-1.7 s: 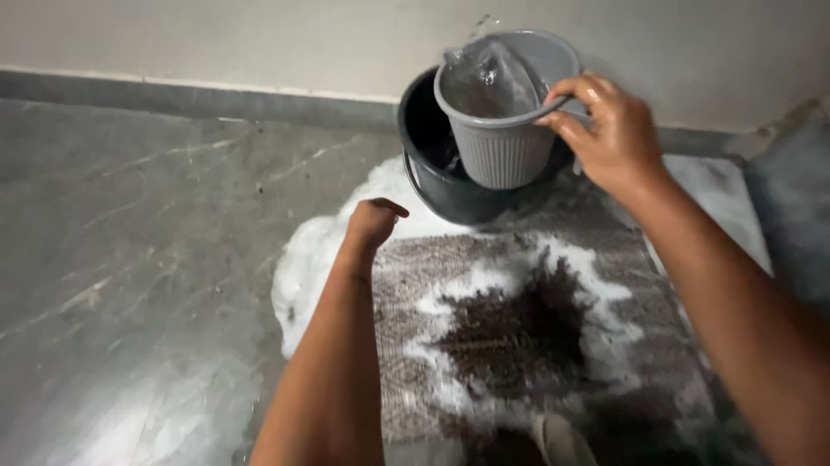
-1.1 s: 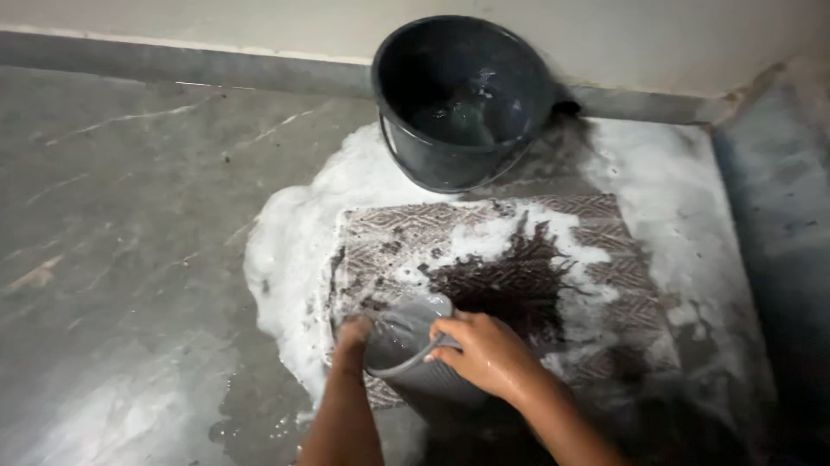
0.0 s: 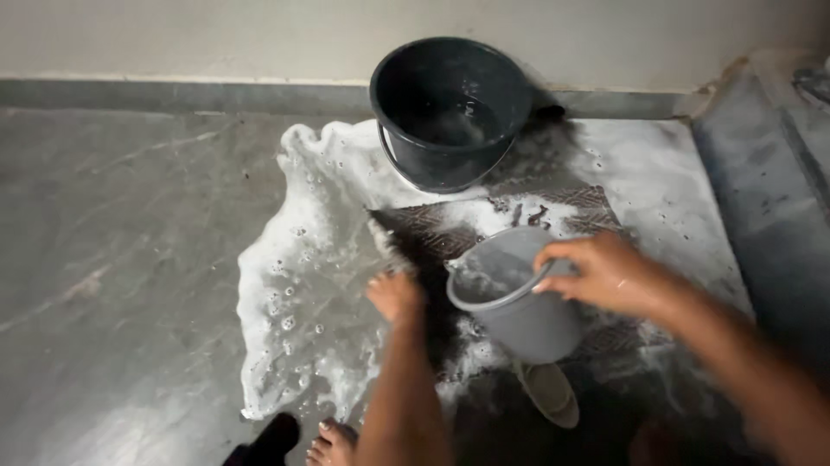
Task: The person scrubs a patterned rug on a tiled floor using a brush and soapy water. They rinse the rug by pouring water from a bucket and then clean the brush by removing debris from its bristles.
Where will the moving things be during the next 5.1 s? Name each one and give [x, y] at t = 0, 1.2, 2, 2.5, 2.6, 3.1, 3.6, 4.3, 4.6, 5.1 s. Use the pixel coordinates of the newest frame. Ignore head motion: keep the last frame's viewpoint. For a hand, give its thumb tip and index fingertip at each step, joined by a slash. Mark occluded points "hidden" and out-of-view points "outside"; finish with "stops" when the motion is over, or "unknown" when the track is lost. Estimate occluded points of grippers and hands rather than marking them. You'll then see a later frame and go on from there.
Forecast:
grey plastic mug: [516, 293] [649, 275] [654, 297] [634, 241] [630, 191] [451, 78] [437, 112] [546, 114] [552, 214] [484, 298]
brown patterned rug: [499, 252] [514, 256] [515, 255] [525, 263] [527, 269] stops
white scrub brush with yellow bristles: [550, 392] [550, 392] [550, 392] [550, 392] [550, 392] [550, 392] [550, 392] [550, 392] [550, 392] [529, 367]
left hand: [408, 282]/[402, 280] [532, 253]/[527, 239] [525, 296]/[534, 291] [518, 287]/[512, 276] [509, 305]/[499, 289] [478, 320]/[470, 304] [481, 324]/[473, 301] [458, 182]/[480, 218] [464, 213]/[481, 243] [442, 307]/[437, 307]
right hand: [536, 288]/[535, 276] [635, 242]/[639, 232] [608, 272]/[607, 241] [610, 219]/[616, 190] [623, 177]/[635, 149] [445, 100]/[441, 83] [427, 133]/[422, 131] [566, 151]/[581, 138] [555, 253]/[570, 240] [527, 380]/[565, 331]

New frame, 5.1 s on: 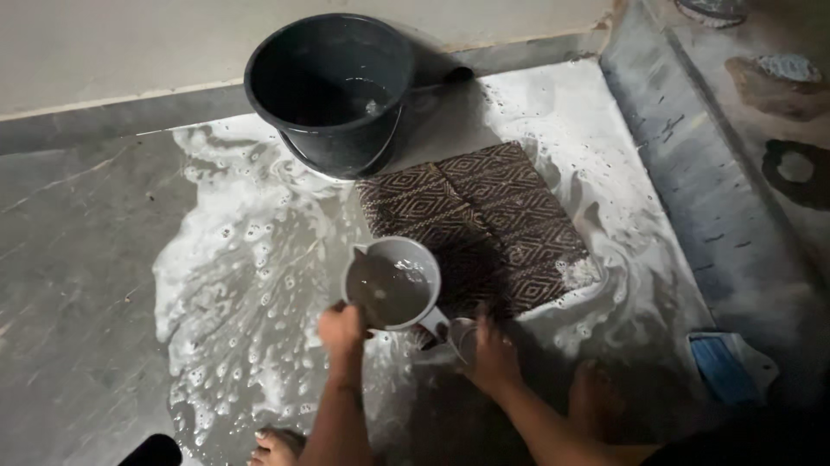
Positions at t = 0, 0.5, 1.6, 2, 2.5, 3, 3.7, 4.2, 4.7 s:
grey plastic mug: [392, 283] [393, 284] [440, 195] [336, 256] [307, 270] stops
white scrub brush with yellow bristles: [464, 340] [467, 289] [477, 259] [472, 253] [458, 257] [448, 253] [441, 246] [440, 242] [444, 233]
left hand: [356, 302]/[355, 302] [353, 269]/[349, 270] [413, 186]/[406, 187] [325, 289]/[325, 294] [375, 273]/[367, 293] [431, 234]/[428, 220] [423, 227]/[423, 226] [414, 227]/[418, 231] [438, 243]/[430, 241]
right hand: [456, 355]/[484, 299] [459, 305]/[468, 263] [484, 276]/[482, 241] [492, 270]/[486, 229] [482, 257]/[451, 230] [461, 248]/[441, 246] [441, 243]/[438, 231] [438, 229]/[440, 220] [441, 226]/[455, 213]

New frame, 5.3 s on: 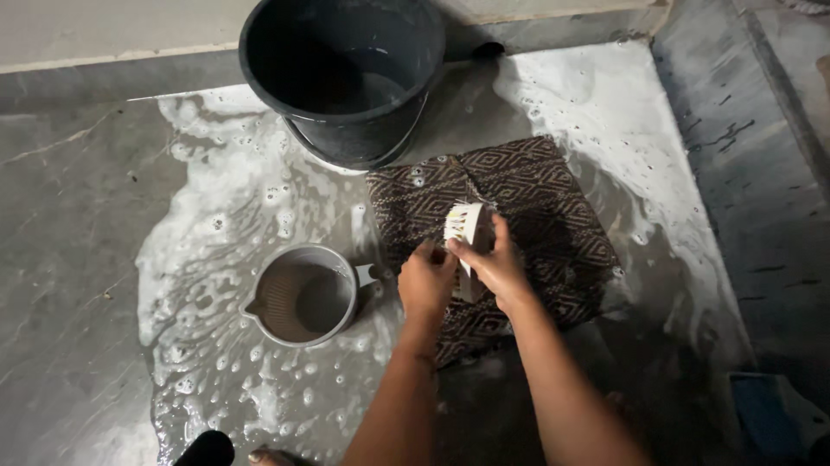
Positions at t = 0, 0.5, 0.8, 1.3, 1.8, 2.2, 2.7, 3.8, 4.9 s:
white scrub brush with yellow bristles: [466, 246] [493, 242] [500, 238] [494, 232] [487, 223] [498, 231] [510, 228] [490, 240] [512, 234]
left hand: [452, 253]/[441, 260] [423, 236]/[441, 242] [476, 256]/[474, 250] [478, 251]/[471, 244] [482, 244]/[468, 245] [449, 235]/[454, 236] [483, 242]/[482, 237] [477, 252]/[476, 257] [469, 245]/[463, 254]
right hand: [451, 243]/[483, 216] [516, 222]/[510, 210] [524, 219]/[516, 211] [492, 223]/[511, 205] [482, 216]/[505, 193] [516, 213]/[513, 201] [524, 214]/[525, 197] [498, 224]/[504, 209] [553, 220]/[520, 211]

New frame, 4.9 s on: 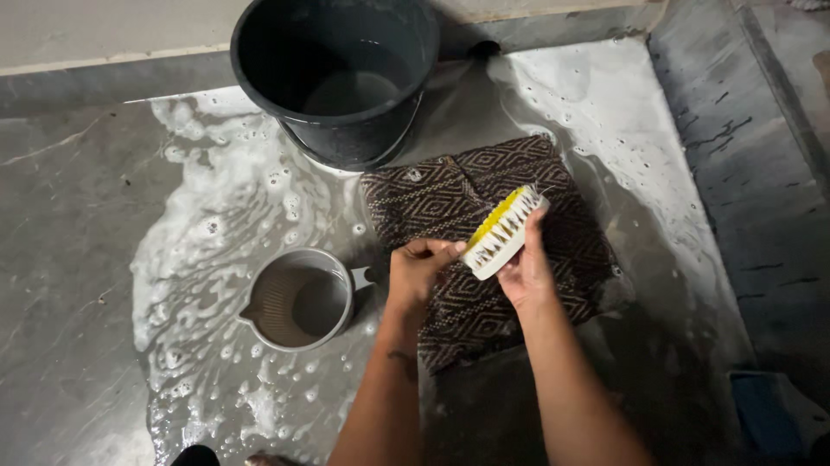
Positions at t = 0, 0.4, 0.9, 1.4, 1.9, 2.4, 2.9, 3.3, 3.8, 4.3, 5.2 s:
white scrub brush with yellow bristles: [503, 232] [495, 233] [478, 233] [464, 242] [469, 240] [470, 237] [457, 249] [454, 251] [463, 248] [476, 295] [497, 364]
left hand: [459, 244]/[454, 253] [480, 234]/[479, 230] [470, 234]/[465, 233] [438, 241]/[444, 241] [427, 231]/[436, 230] [459, 235]/[454, 236] [451, 247]/[442, 250] [437, 250]/[440, 255] [417, 244]/[427, 244] [428, 244]/[441, 256] [397, 226]/[448, 240]
right hand: [542, 217]/[510, 208] [509, 222]/[516, 204] [476, 227]/[495, 202] [472, 231]/[472, 216] [490, 226]/[484, 211] [468, 229]/[488, 204] [455, 241]/[475, 214] [465, 237]/[462, 225] [485, 233]/[470, 223] [447, 288]/[477, 259] [455, 240]/[443, 226]

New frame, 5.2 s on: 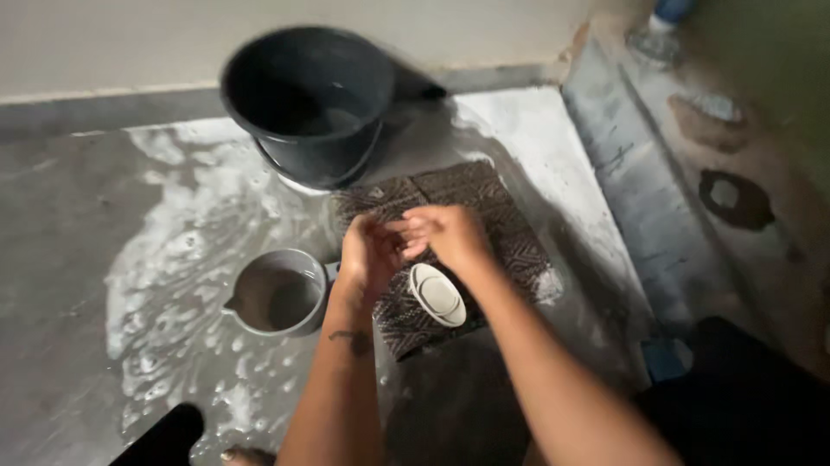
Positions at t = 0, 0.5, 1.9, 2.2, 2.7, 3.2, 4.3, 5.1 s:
white scrub brush with yellow bristles: [437, 294] [437, 294] [437, 294] [437, 294] [437, 294] [437, 294] [434, 274] [576, 189]
left hand: [375, 214]/[414, 223] [455, 208]/[462, 199] [458, 172]/[458, 164] [442, 179]/[436, 173] [451, 188]/[441, 184] [449, 195]/[440, 192] [383, 285]/[377, 284] [456, 163]/[439, 145]
right hand: [419, 221]/[410, 212] [504, 186]/[504, 179] [494, 170]/[497, 164] [493, 218]/[487, 209] [569, 269]/[558, 268] [636, 201]/[659, 163] [453, 270]/[444, 286] [553, 180]/[534, 146]

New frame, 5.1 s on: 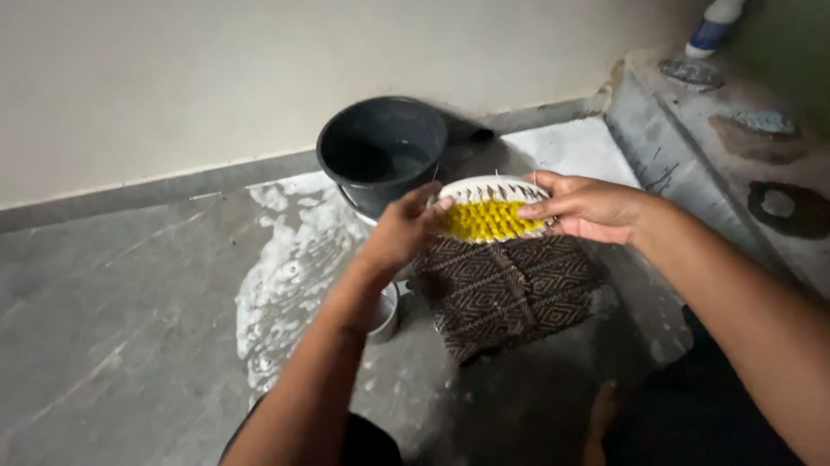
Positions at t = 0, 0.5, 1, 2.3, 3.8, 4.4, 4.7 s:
white scrub brush with yellow bristles: [490, 210] [496, 234] [461, 234] [452, 242] stops
left hand: [447, 201]/[440, 189] [450, 229]/[446, 214] [468, 266]/[464, 243] [465, 257]/[463, 243] [421, 225]/[443, 240] [466, 262]/[452, 235] [468, 262]/[451, 232]
right hand: [523, 208]/[516, 184] [527, 250]/[505, 213] [491, 277]/[476, 237] [479, 239]/[464, 241] [484, 251]/[470, 245] stops

